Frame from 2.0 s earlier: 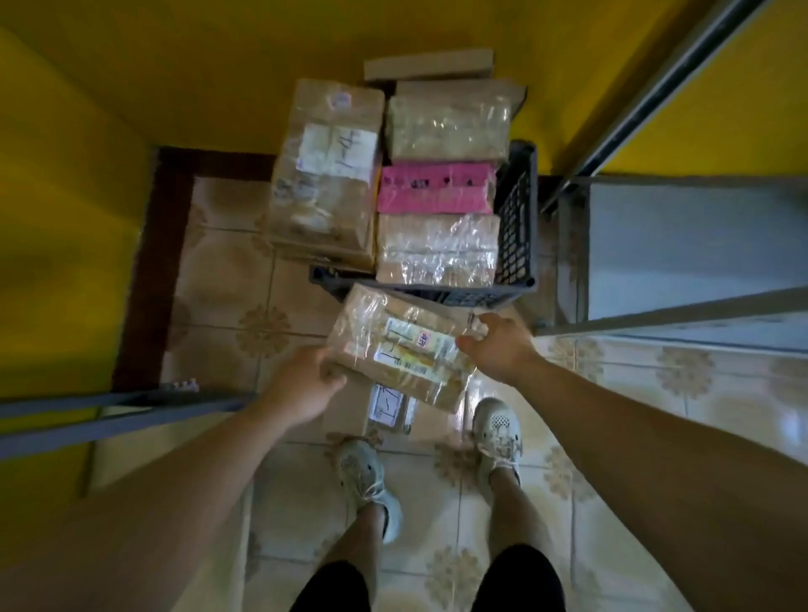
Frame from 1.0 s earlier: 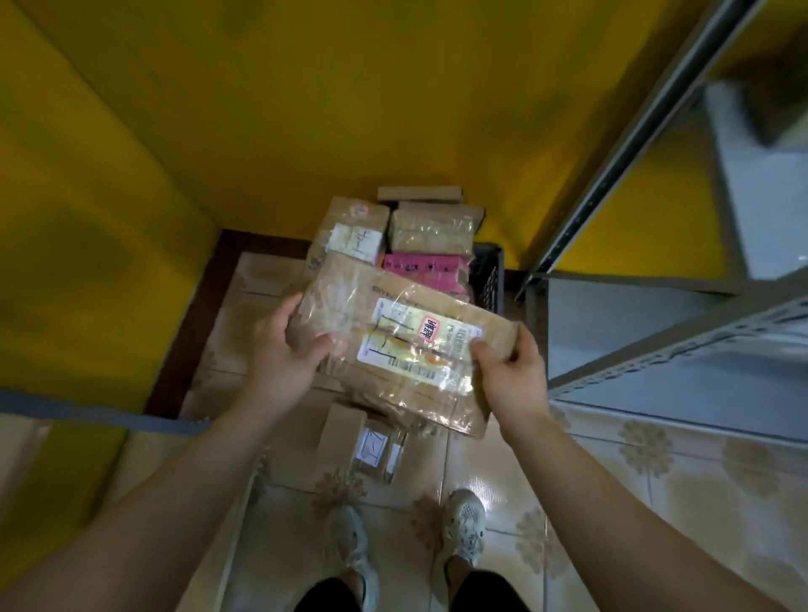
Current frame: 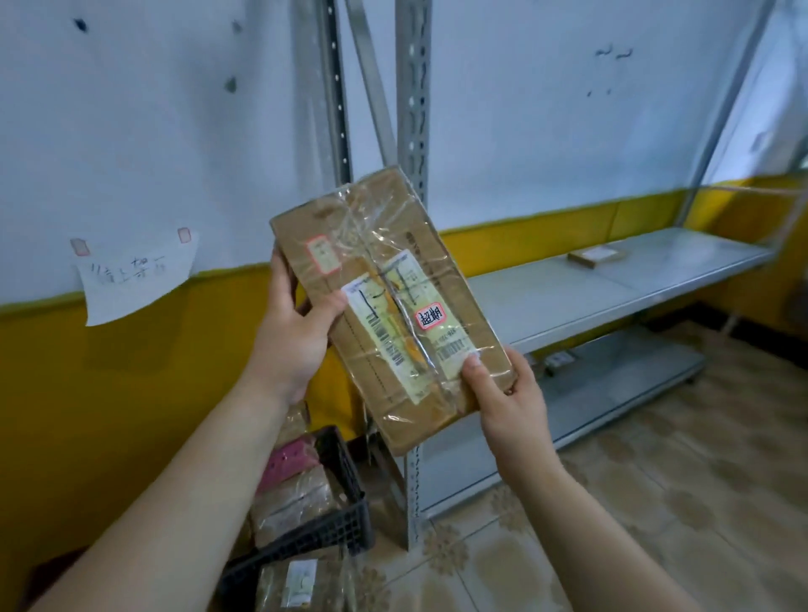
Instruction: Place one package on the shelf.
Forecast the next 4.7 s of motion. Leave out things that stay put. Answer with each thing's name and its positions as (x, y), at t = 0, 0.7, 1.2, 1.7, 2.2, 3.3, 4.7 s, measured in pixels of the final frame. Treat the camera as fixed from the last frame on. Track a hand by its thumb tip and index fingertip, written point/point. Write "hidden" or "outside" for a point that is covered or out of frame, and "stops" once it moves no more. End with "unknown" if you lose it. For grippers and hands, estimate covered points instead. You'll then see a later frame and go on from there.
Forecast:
tape-wrapped cardboard box with yellowish label: (389, 309) outside outside outside outside (677, 337) (631, 347)
left hand: (339, 287)/(296, 230) outside (798, 263)/(782, 229) (805, 274)/(784, 253) outside/(787, 277) (652, 343)/(634, 337) (607, 381)/(591, 374)
right hand: (460, 353)/(474, 343) outside outside outside outside (677, 345)/(669, 340) (630, 351)/(617, 342)

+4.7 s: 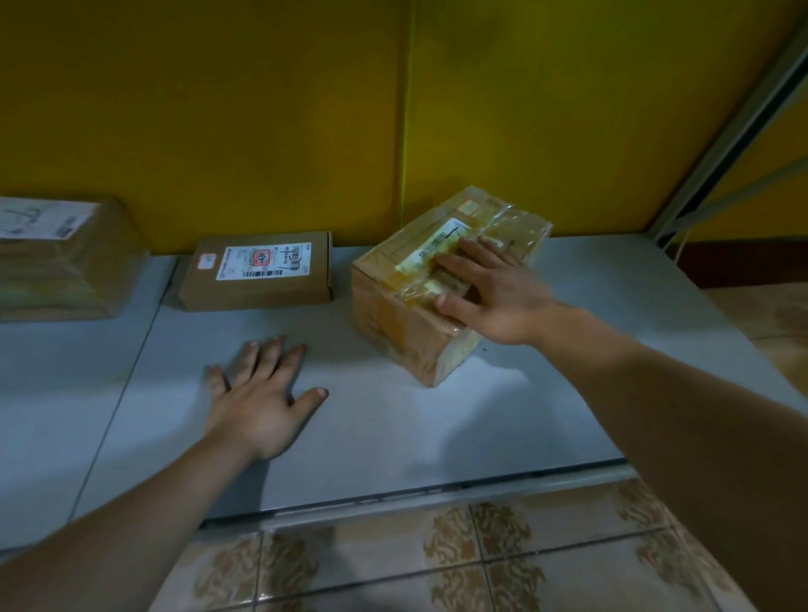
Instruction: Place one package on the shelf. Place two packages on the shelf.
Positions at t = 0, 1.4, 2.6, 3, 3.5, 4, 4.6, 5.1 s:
tape-wrapped cardboard box with yellowish label: (444, 280) (451, 239) hidden hidden hidden hidden hidden hidden
right hand: (432, 295)/(435, 253) (397, 248)/(428, 216) unknown

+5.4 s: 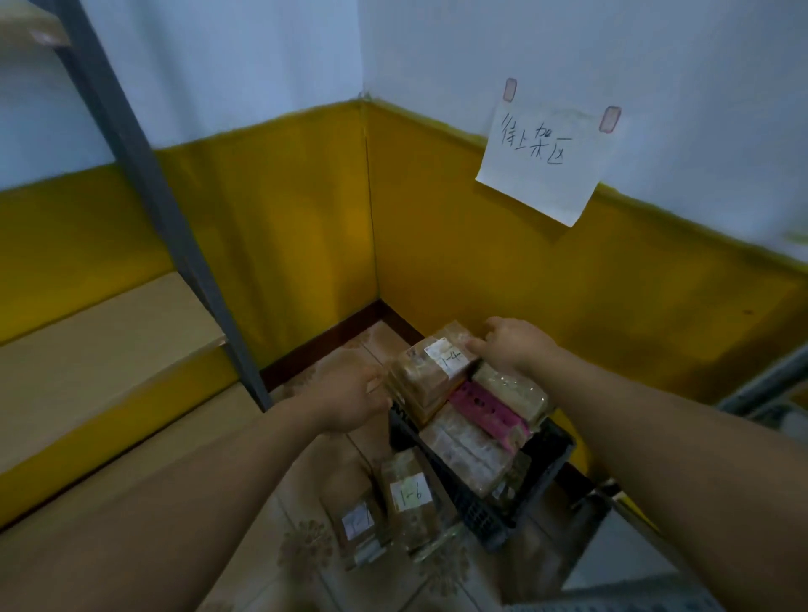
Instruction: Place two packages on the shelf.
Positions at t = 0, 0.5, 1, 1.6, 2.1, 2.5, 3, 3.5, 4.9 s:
flat brown mailer box with red stickers: hidden (516, 348) (516, 348) (512, 339) (488, 318) (451, 328) (454, 338) (463, 337) (463, 340)
flat brown mailer box with blue-lettered sticker: hidden (516, 367) (516, 367) (516, 367) (516, 367) (516, 367) (516, 367) (533, 374) (534, 367)
left hand: (391, 395)/(385, 366) (407, 333)/(413, 320) (484, 334)/(481, 332) (496, 334)/(488, 327) (458, 307)/(454, 294) (430, 312)/(423, 300) (440, 329)/(444, 315) (448, 329)/(447, 313) (447, 332)/(447, 316)
right hand: (463, 335)/(486, 319) (490, 333)/(517, 333) (532, 350)/(549, 347) (536, 357)/(542, 346) (500, 327)/(525, 323) (477, 322)/(492, 321) (475, 330)/(490, 319) (508, 362)/(524, 361) (518, 359)/(527, 344)

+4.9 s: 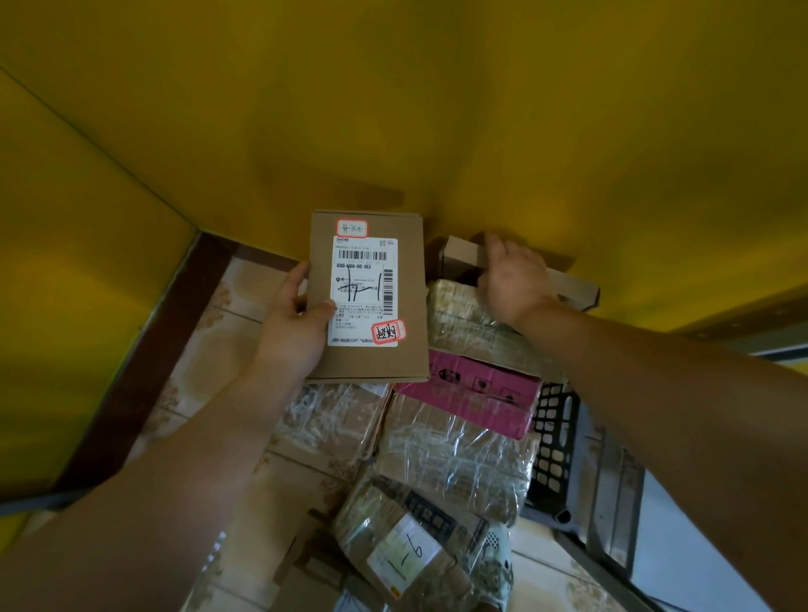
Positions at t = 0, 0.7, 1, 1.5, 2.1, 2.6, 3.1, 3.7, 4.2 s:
flat brown mailer box with red stickers: (367, 297) (136, 284) hidden hidden hidden hidden hidden hidden hidden
left hand: (326, 301)/(308, 260) (23, 279)/outside unknown
right hand: (486, 274)/(490, 232) (619, 15)/outside unknown

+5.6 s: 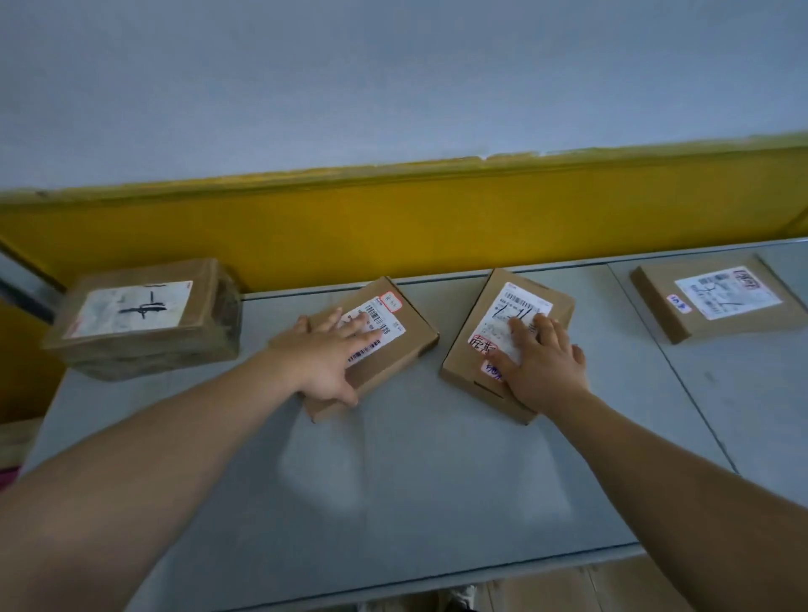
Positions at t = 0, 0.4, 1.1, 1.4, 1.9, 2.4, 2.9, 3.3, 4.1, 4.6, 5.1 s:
flat brown mailer box with red stickers: (366, 344) (345, 324) (349, 325) (348, 325) (346, 324) (349, 326) (352, 331) (353, 330) (353, 332) (352, 332) (345, 321)
flat brown mailer box with blue-lettered sticker: (509, 342) (514, 332) (516, 339) (520, 338) (522, 328) (523, 317) (517, 305) (535, 311) (535, 307) (539, 306) (546, 308)
left hand: (361, 396)/(379, 323) (370, 370)/(362, 293) (377, 365)/(363, 294) (357, 373)/(361, 303) (349, 370)/(359, 306) (349, 369)/(363, 310) (385, 359)/(371, 296) (386, 358)/(370, 295) (385, 342)/(373, 304) (397, 367)/(373, 304) (352, 355)/(336, 301)
right hand: (487, 349)/(511, 315) (487, 343)/(486, 290) (492, 345)/(522, 300) (485, 365)/(489, 313) (493, 318)/(507, 292) (486, 301)/(514, 278) (471, 297)/(484, 263) (491, 291)/(520, 270) (490, 293)/(500, 265) (492, 293)/(502, 264) (459, 285)/(470, 251)

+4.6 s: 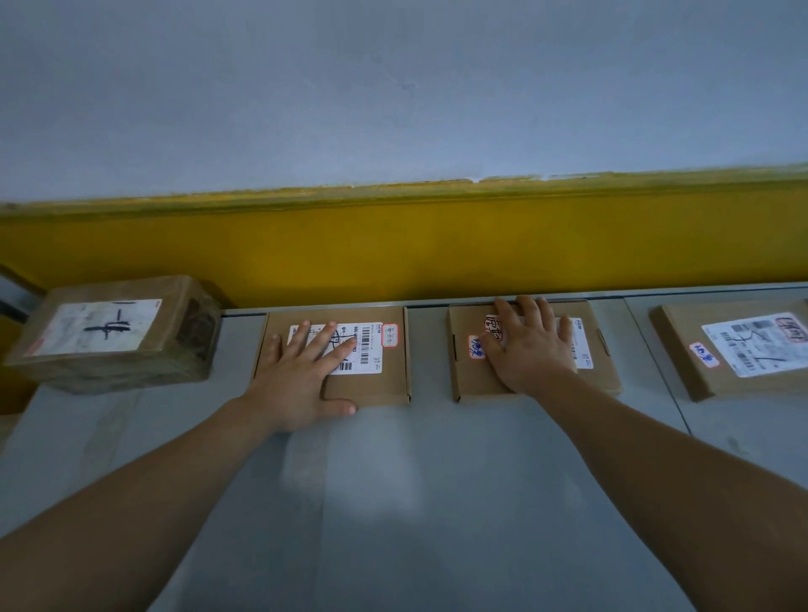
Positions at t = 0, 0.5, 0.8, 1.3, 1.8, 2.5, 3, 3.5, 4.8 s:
small cardboard box with greenish tape: hidden (7, 433) (7, 433) (7, 433) (7, 433) (7, 433) (7, 433) (7, 433) outside
left hand: (365, 410)/(353, 332) (309, 398)/(301, 334) outside unknown
right hand: (484, 328)/(501, 293) (441, 322)/(460, 281) (148, 408)/(195, 329) outside outside outside outside outside outside

